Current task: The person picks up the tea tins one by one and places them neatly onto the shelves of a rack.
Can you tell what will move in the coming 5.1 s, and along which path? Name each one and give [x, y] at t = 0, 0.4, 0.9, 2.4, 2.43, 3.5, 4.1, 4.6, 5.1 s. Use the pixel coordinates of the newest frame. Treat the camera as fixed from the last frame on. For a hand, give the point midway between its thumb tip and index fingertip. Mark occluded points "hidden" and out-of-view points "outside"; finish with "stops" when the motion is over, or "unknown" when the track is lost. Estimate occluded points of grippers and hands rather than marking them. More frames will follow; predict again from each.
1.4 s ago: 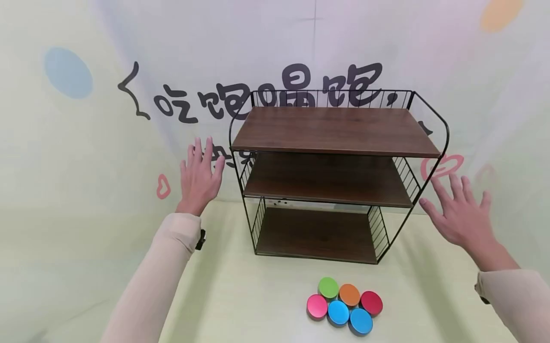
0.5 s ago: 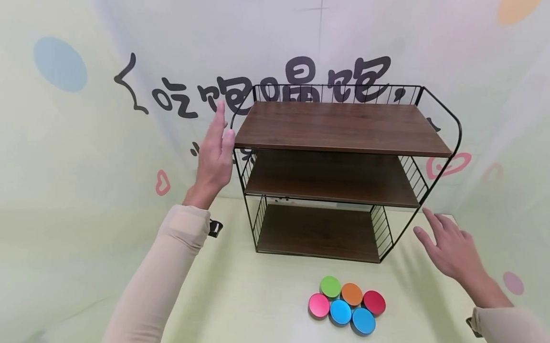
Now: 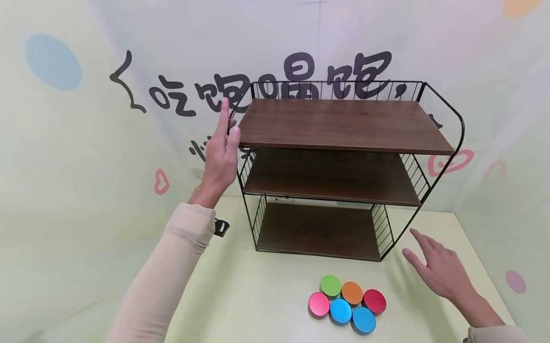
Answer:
red round tea tin: [374, 302] [374, 302] [374, 302] [374, 301] [374, 301] [381, 286] [379, 272] [380, 263] [385, 249]
left hand: [224, 113] [230, 119] [234, 124] stops
right hand: [400, 240] [388, 256] [375, 273] [359, 303] [359, 303] [370, 288] [368, 273] [369, 264] [379, 251]

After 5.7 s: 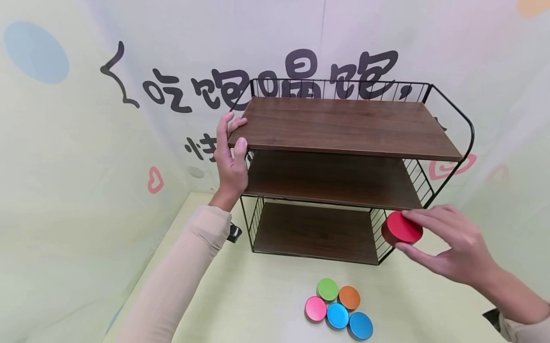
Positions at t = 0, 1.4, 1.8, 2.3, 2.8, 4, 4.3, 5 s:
red round tea tin: [402, 230] [446, 142] [446, 135] stops
right hand: [395, 232] [437, 140] [439, 132] [437, 131] [436, 131] [463, 151] [454, 171] [426, 207]

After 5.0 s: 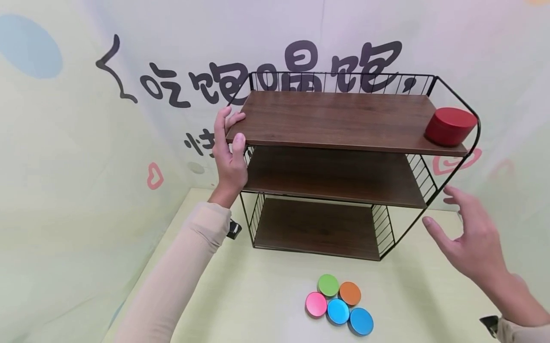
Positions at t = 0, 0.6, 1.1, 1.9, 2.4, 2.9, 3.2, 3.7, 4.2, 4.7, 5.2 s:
right hand: [429, 204] [411, 222] [392, 243] [362, 278] [349, 299] [346, 312] [344, 320] [345, 324] [346, 323] [348, 317] [352, 314]

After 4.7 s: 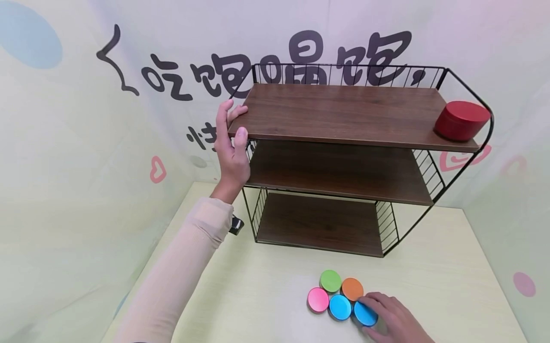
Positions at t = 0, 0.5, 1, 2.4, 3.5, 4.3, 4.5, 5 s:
blue round tea tin: [365, 313] [367, 310] [368, 302] [376, 266] [393, 194] [409, 146] [413, 137] [416, 123]
right hand: [350, 314] [354, 310] [354, 303] [362, 268] [379, 200] [397, 150] [401, 141] [400, 125]

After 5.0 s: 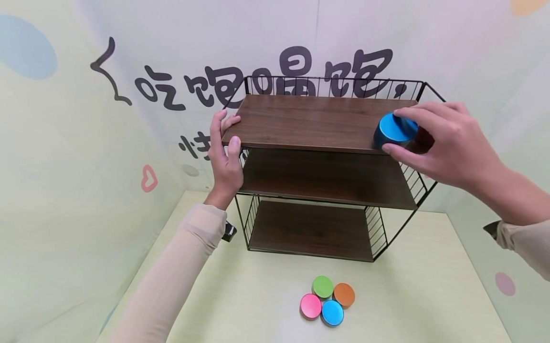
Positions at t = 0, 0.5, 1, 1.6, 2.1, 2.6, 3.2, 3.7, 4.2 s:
right hand: [383, 134] [386, 127] [386, 126] [406, 132] [400, 163] [382, 200] [364, 228] [353, 247] [343, 263]

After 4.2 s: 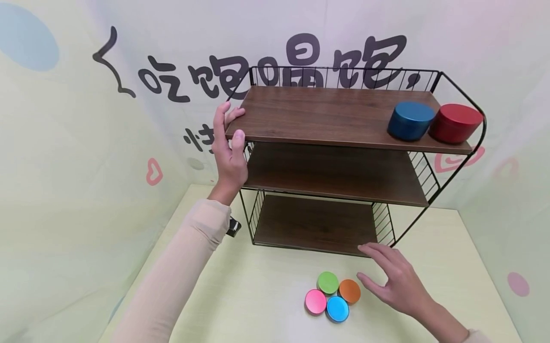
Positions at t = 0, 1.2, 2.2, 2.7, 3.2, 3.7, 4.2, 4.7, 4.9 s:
orange round tea tin: [349, 291] [349, 291] [350, 289] [351, 288] [354, 277] [355, 276] [352, 267] [355, 257] [359, 249]
right hand: [350, 261] [343, 289] [340, 291] [342, 289] [345, 279] [345, 277] [340, 268] [344, 257] [347, 250]

